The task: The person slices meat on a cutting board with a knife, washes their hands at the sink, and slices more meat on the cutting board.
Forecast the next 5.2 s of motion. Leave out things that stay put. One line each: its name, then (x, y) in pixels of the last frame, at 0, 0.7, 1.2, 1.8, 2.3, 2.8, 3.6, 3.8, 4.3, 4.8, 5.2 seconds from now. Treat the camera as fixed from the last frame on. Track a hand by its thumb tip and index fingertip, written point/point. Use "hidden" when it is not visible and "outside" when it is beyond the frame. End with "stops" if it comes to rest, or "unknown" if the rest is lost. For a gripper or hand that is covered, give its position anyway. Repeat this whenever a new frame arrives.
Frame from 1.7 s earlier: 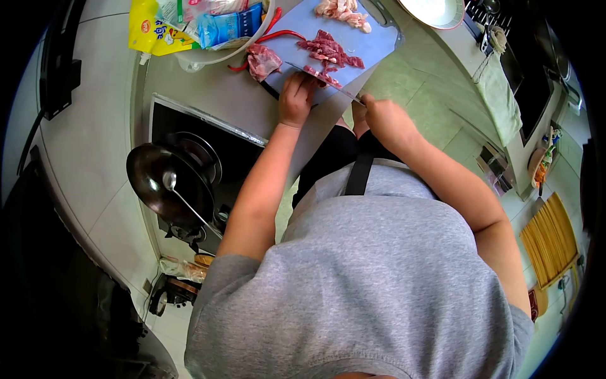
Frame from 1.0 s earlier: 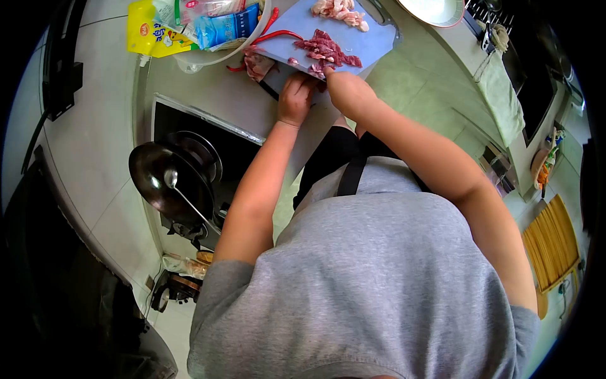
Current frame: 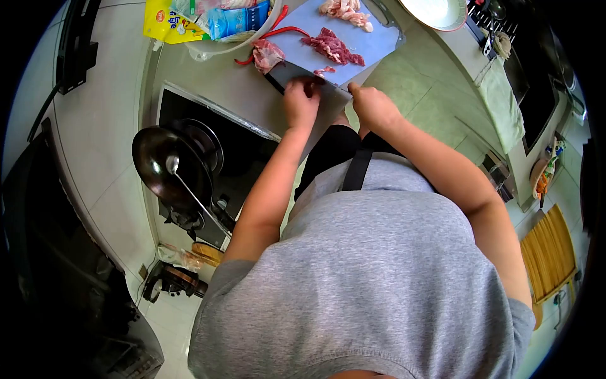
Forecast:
steel cleaver: (317, 77) (334, 58) (330, 60) (325, 72) (326, 69) (331, 56) (311, 61) (326, 66) (327, 78) (316, 74) (302, 70)
small piece of red meat: (311, 87) (293, 100) (320, 70) (321, 76) (319, 74) (325, 71) (315, 68) (318, 70) (309, 76) (311, 81) (297, 84)
left hand: (315, 85)/(313, 81) (297, 102)/(293, 101) (315, 75)/(307, 69) (322, 79)/(323, 71) (321, 76)/(324, 67) (321, 79)/(326, 70) (319, 73)/(321, 66) (317, 76)/(321, 67) (311, 80)/(312, 74) (315, 81)/(315, 77) (319, 80)/(315, 75)
right hand: (357, 101)/(354, 93) (381, 78)/(381, 74) (379, 90)/(373, 80) (374, 93)/(366, 85) (368, 86)/(363, 77) (376, 82)/(372, 73) (355, 80)/(349, 73) (371, 87)/(363, 77) (371, 104)/(365, 96) (363, 97)/(358, 86) (349, 90)/(346, 81)

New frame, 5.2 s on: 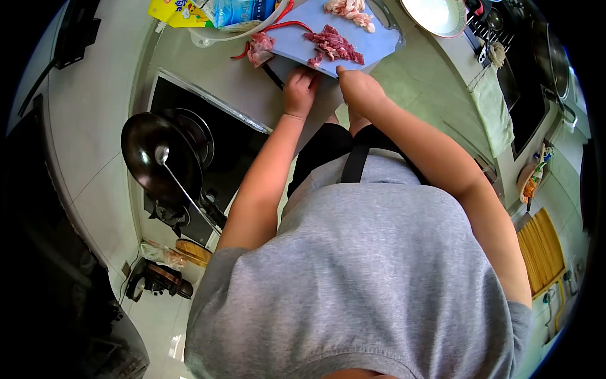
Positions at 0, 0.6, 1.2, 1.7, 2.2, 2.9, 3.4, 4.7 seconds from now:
steel cleaver: (303, 64) (337, 76) (346, 61) (347, 61) (342, 66) (311, 57) (333, 71) (324, 70)
small piece of red meat: (297, 77) (276, 82) (311, 58) (315, 63) (320, 61) (318, 66) stops
left hand: (318, 75)/(316, 70) (282, 74)/(282, 71) (307, 53)/(301, 49) (310, 68)/(316, 61) (317, 68)/(319, 60) (317, 71)/(324, 62) (316, 70)/(319, 63) (314, 74)/(317, 68)
right hand: (348, 86)/(345, 78) (372, 99)/(378, 96) (383, 91)/(379, 82) (384, 93)/(380, 83) (383, 96)/(378, 88) (353, 73)/(345, 64) (379, 96)/(374, 90) (368, 96)/(366, 91)

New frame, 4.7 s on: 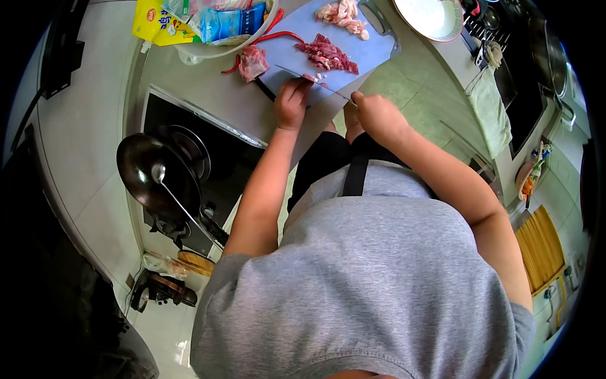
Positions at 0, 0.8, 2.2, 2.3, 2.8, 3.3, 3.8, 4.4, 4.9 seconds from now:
steel cleaver: (317, 83) (296, 73) (313, 83) (313, 80) (300, 73) (305, 79) (297, 72) (311, 66) (311, 75)
right hand: (364, 110)/(361, 103) (338, 93)/(336, 88) (360, 109)/(354, 100) (359, 105)/(353, 96) (347, 94)/(343, 86) (355, 102)/(349, 94) (338, 86)/(336, 83) (356, 89)/(348, 82) (359, 101)/(352, 94)

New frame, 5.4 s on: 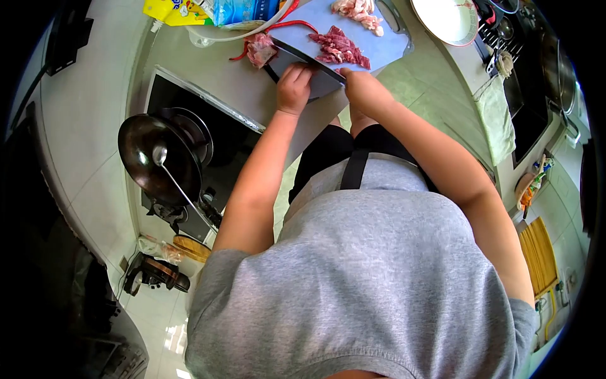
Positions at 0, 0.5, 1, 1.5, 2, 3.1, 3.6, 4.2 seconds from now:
steel cleaver: (309, 60) (332, 52) (334, 65) (349, 85) (349, 88) (349, 69) (355, 72) (342, 70)
large chunk of raw meat: (260, 50) (260, 50) (260, 50) (260, 50) (256, 44) (307, 72) stops
left hand: (308, 73)/(314, 68) (308, 63)/(304, 61) (287, 70)/(282, 55) (306, 59)/(298, 46) (262, 44)/(251, 37) (281, 62)/(274, 56) (286, 46)/(276, 39) (315, 75)/(297, 68)
right hand: (349, 84)/(340, 75) (370, 86)/(365, 73) (382, 86)/(376, 69) (396, 102)/(392, 85) (396, 109)/(394, 96) (386, 99)/(384, 86) (388, 105)/(387, 90) (378, 101)/(375, 86)

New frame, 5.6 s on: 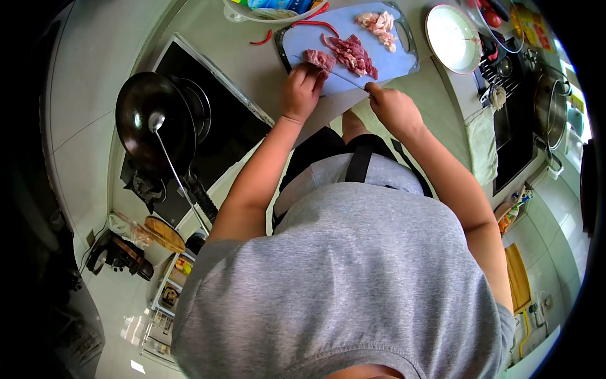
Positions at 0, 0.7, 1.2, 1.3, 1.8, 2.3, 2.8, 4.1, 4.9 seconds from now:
steel cleaver: (333, 73) (297, 60) (288, 51) (307, 60) (310, 54) (315, 55) (314, 53) (384, 58) (352, 71)
large chunk of raw meat: (318, 64) (314, 61) (315, 55) (322, 61) (324, 73) (327, 75) (333, 78) (339, 57) (316, 74)
left hand: (323, 77)/(321, 68) (322, 70)/(316, 59) (321, 74)/(318, 62) (324, 76)/(319, 66) (298, 75)/(295, 76) (327, 74)/(325, 65) (334, 77)/(326, 71) (340, 60)/(342, 50) (313, 74)/(310, 68)
right hand: (374, 101)/(372, 92) (343, 78)/(337, 71) (331, 71)/(327, 65) (348, 79)/(344, 73) (348, 73)/(340, 67) (354, 78)/(349, 73) (351, 76)/(348, 71) (399, 99)/(402, 94) (377, 107)/(376, 98)

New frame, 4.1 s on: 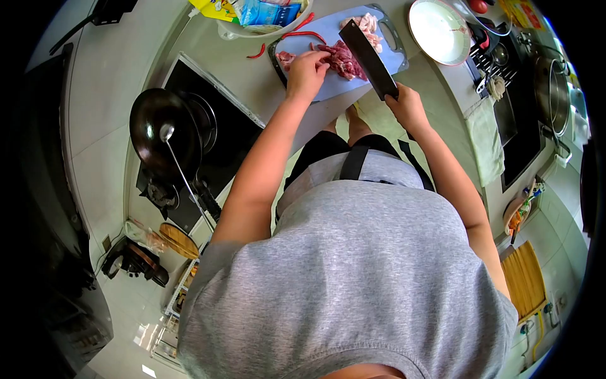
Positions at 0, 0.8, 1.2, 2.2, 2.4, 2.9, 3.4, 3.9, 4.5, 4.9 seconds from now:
steel cleaver: (367, 59) (340, 75) (347, 72) (349, 72) (349, 73) (344, 78) (340, 86) (342, 85) (310, 64) (334, 71)
large chunk of raw meat: (325, 63) (305, 81) (334, 82) (324, 79) (322, 76) (325, 77) (325, 78) (328, 78) (328, 85) (328, 76)
left hand: (326, 66)/(327, 56) (302, 81)/(299, 76) (315, 69)/(310, 63) (327, 82)/(323, 70) (327, 85)/(318, 72) (327, 82)/(330, 74) stops
right hand: (386, 96)/(390, 92) (367, 107)/(366, 99) (373, 103)/(372, 95) (377, 104)/(376, 95) (377, 104)/(376, 96) (368, 106)/(374, 102) (373, 129)/(372, 110) (369, 122)/(368, 106) (347, 88)/(344, 81) (371, 102)/(368, 96)

